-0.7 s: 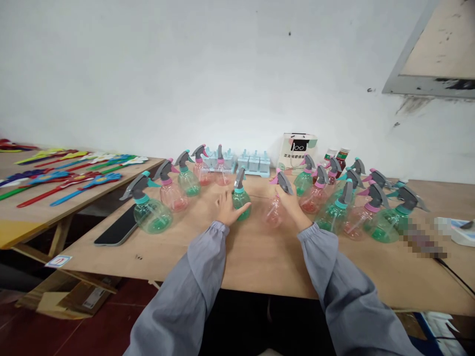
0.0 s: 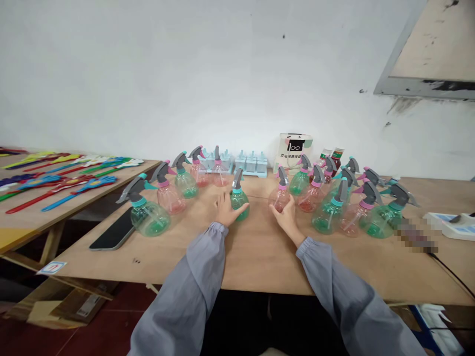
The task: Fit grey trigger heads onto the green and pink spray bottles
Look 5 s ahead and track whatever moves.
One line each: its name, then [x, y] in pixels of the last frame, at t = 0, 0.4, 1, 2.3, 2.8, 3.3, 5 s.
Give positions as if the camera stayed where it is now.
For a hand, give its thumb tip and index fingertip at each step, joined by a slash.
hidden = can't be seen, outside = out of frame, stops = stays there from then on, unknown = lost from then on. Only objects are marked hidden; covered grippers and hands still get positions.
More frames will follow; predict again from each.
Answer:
pink spray bottle with grey trigger: [281, 195] [281, 178] [281, 172] stops
green spray bottle with grey trigger: [238, 199] [238, 199] [247, 203] [270, 201] [276, 216] [275, 218] [286, 198]
pink spray bottle with grey trigger: [219, 170] [219, 170] [219, 170] [229, 173] [229, 207] [233, 208] [234, 208]
left hand: [245, 204]/[233, 191] [246, 205]/[233, 192] [253, 210]/[241, 194] [235, 174]/[230, 170] [238, 211]/[232, 203] [240, 212]/[234, 205] [240, 212]/[234, 207]
right hand: [270, 204]/[288, 193] [270, 187]/[288, 183] [262, 194]/[272, 184] [263, 200]/[258, 187] [275, 198]/[272, 192] [276, 200]/[272, 196] [281, 188]/[282, 187]

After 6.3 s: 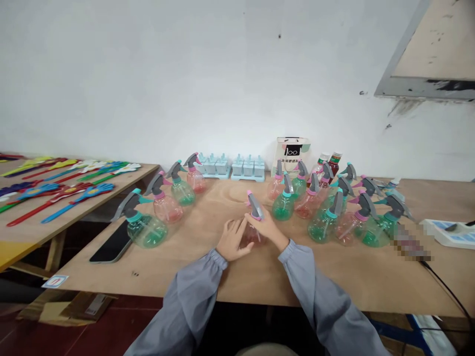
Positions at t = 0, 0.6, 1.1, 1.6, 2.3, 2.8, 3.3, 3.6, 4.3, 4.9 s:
pink spray bottle with grey trigger: [252, 225] [271, 240] [262, 229] [262, 224] [255, 223] [256, 217] [262, 222] [286, 222] [292, 222] [285, 215]
green spray bottle with grey trigger: [144, 226] [145, 222] [205, 212] [224, 207] [224, 208] [224, 209] [223, 209] [223, 209] [223, 208] [240, 216]
left hand: [251, 240]/[251, 218] [162, 220]/[132, 220] [213, 214]/[198, 206] [230, 210]/[218, 199] [229, 211]/[217, 199] [229, 211]/[217, 200] [229, 212]/[217, 200] [229, 212]/[217, 200] [229, 212]/[217, 199] [241, 227]/[234, 211]
right hand: [243, 217]/[245, 202] [270, 217]/[260, 201] [263, 203]/[256, 199] [264, 202]/[264, 202] [263, 205]/[260, 204] [263, 203]/[257, 200] [266, 205]/[262, 204] [286, 206]/[289, 200] [284, 231]/[300, 218] [236, 222]/[252, 198]

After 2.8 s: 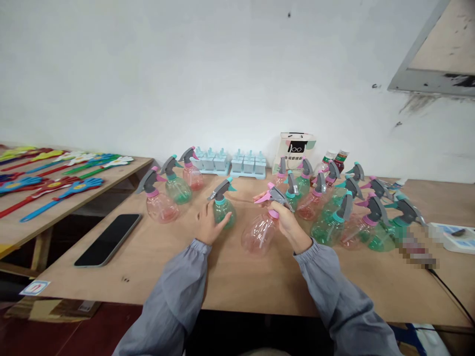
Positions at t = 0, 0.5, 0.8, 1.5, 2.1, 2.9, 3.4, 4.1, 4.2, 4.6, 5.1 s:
pink spray bottle with grey trigger: [262, 227] [268, 231] [293, 230] [298, 228] stops
green spray bottle with grey trigger: [223, 209] [222, 210] [222, 209] [222, 209] [240, 218] [255, 229] [252, 229] stops
pink spray bottle with grey trigger: [160, 203] [160, 203] [160, 203] [160, 203] [160, 203] [155, 199] [213, 212] [218, 215] stops
left hand: [228, 212]/[216, 199] [228, 212]/[216, 199] [228, 213]/[216, 200] [229, 212]/[216, 199] [241, 228]/[234, 211] [167, 192]/[141, 188] [222, 213]/[211, 206] [227, 217]/[215, 207] stops
right hand: [266, 206]/[261, 203] [270, 208]/[265, 207] [291, 210]/[293, 202] [287, 234]/[304, 220] [236, 225]/[254, 199] [244, 210]/[244, 196] unknown

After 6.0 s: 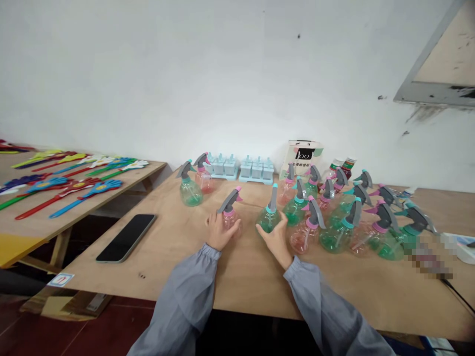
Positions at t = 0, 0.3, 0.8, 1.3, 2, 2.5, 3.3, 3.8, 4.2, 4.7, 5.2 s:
green spray bottle with grey trigger: [270, 218] [264, 199] [267, 185] [267, 181] stops
pink spray bottle with grey trigger: [229, 217] [229, 217] [230, 216] [234, 217] [259, 222] [263, 220] [260, 225] [258, 229] [262, 221] [265, 213] [267, 214]
green spray bottle with grey trigger: [190, 189] [190, 189] [190, 189] [190, 189] [191, 186] [216, 205] [229, 212] stops
left hand: [236, 219]/[226, 209] [236, 220]/[226, 209] [236, 220]/[226, 210] [238, 221]/[229, 208] [199, 185]/[171, 180] [225, 206]/[209, 200] [236, 216]/[222, 208] [236, 216]/[223, 207] [237, 216]/[226, 210] [237, 217]/[227, 207] [237, 217]/[227, 205]
right hand: [257, 222]/[277, 210] [254, 206]/[272, 202] [260, 190]/[275, 192] [242, 210]/[250, 194] [249, 207]/[249, 198] [262, 199]/[256, 193] [264, 203]/[262, 202] [266, 206]/[262, 201] unknown

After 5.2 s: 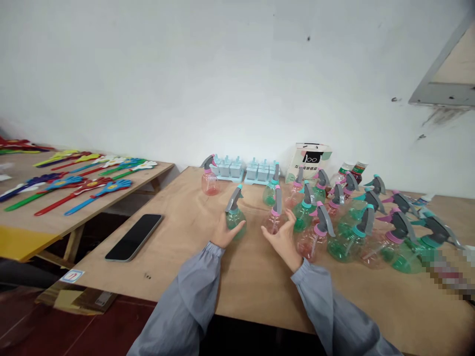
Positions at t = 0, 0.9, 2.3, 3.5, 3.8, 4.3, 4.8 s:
pink spray bottle with grey trigger: [274, 220] [277, 193] stops
green spray bottle with grey trigger: [235, 218] [241, 225] [264, 239] [264, 250] [262, 246] [262, 243] [284, 238]
pink spray bottle with grey trigger: [210, 179] [210, 179] [221, 213] [223, 217] stops
left hand: [242, 220]/[232, 208] [240, 224]/[240, 218] [227, 212]/[217, 204] [230, 218]/[221, 207] stops
right hand: [263, 224]/[283, 209] [251, 234]/[271, 210] [263, 213]/[257, 205] [268, 214]/[262, 214] [271, 215]/[268, 213] [271, 217]/[268, 216] [281, 219]/[281, 208]

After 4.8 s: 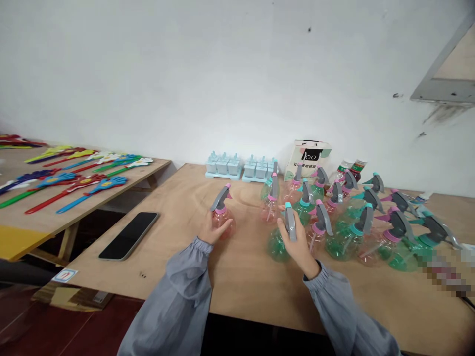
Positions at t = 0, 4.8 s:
green spray bottle with grey trigger: [282, 238] [264, 239]
pink spray bottle with grey trigger: [222, 217] [202, 175]
left hand: [230, 219]/[221, 205] [210, 176]/[207, 175]
right hand: [279, 219]/[280, 208] [260, 248]/[266, 226]

